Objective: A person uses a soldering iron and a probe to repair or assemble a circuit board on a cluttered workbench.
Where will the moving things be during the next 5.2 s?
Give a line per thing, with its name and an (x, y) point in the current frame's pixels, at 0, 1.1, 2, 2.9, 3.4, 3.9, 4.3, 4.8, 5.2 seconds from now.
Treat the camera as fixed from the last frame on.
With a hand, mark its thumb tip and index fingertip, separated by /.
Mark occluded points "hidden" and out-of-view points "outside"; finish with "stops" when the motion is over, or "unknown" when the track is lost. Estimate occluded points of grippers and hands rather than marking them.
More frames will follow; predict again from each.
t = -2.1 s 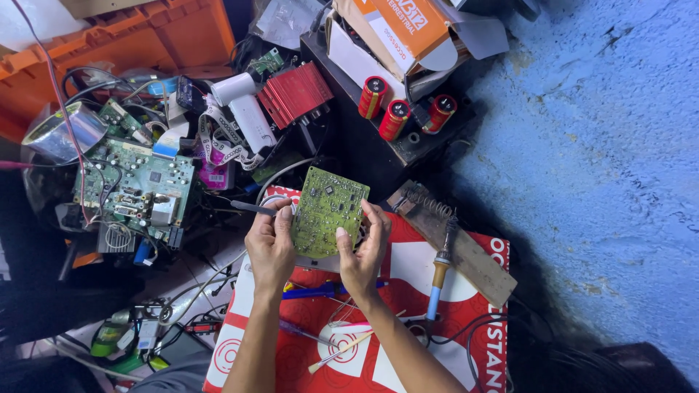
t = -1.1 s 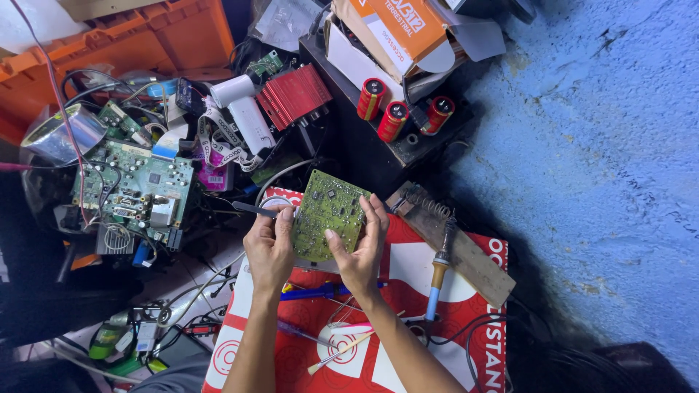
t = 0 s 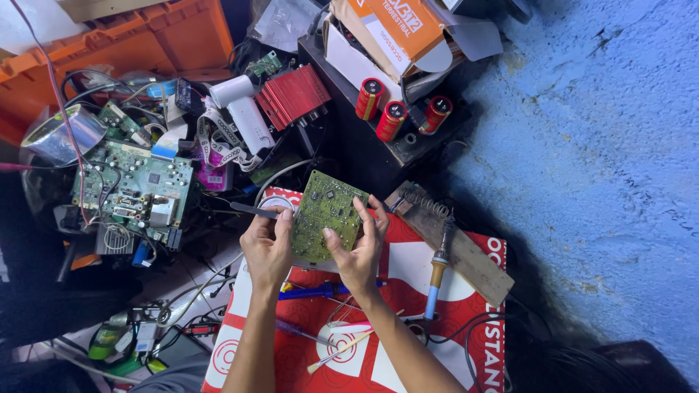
right hand: (324, 230)/(354, 199) (332, 228)/(356, 201) (343, 225)/(369, 203) (342, 227)/(369, 203) (338, 234)/(377, 197) (332, 236)/(367, 198) (334, 237)/(371, 194) stops

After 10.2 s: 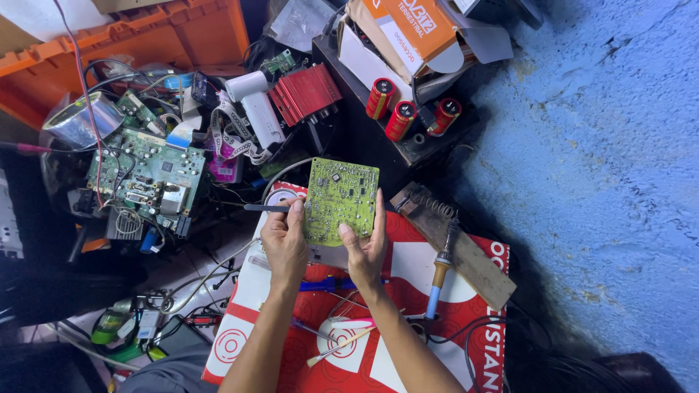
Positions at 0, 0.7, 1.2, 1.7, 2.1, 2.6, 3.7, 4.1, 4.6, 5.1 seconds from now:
blue-handled soldering iron: (440, 273) (440, 273) (440, 273) (440, 273) (440, 273) (439, 270) (475, 290) (495, 289) (463, 257) (441, 215)
right hand: (340, 226)/(379, 190) (340, 226)/(379, 190) (340, 226)/(379, 189) (350, 220)/(381, 188) (408, 243)/(404, 225) (449, 289)/(418, 271) (486, 307)/(468, 294) (515, 313)/(489, 293) (492, 274)/(461, 273) (472, 225)/(453, 214)

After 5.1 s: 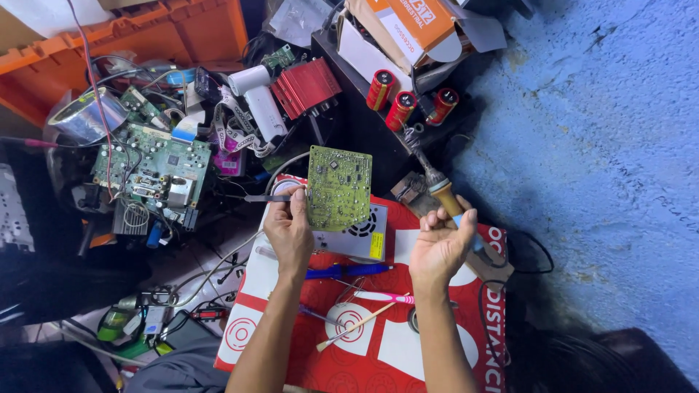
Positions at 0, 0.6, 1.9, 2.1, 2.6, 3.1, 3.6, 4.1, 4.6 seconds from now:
yellow-green circuit board: (339, 188) (348, 191) stops
dark metal tweezers: (271, 199) (283, 197) (287, 202) (289, 201) (291, 203) (287, 203) stops
blue-handled soldering iron: (446, 199) (408, 179) (405, 179) (404, 181) (413, 173) (414, 171) (414, 176) (412, 182) (418, 185)
left hand: (300, 190)/(305, 187) (311, 194)/(316, 190) (314, 198)/(314, 196) (314, 198)/(316, 196) (316, 198)/(317, 196) (308, 196)/(310, 195) stops
right hand: (475, 208)/(456, 200) (425, 184)/(415, 180) (431, 187)/(413, 178) (429, 189)/(412, 180) (437, 188)/(423, 171) (426, 183)/(426, 170) (432, 187)/(426, 175) (437, 188)/(424, 180) (446, 187)/(429, 183)

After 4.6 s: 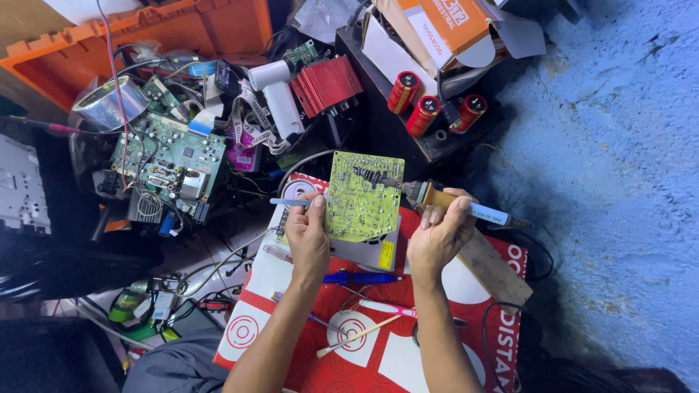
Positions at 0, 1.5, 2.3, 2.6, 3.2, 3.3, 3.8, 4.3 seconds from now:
right hand: (464, 200)/(446, 194) (457, 192)/(437, 192) (431, 188)/(435, 191) (438, 188)/(436, 192) (447, 191)/(441, 196) stops

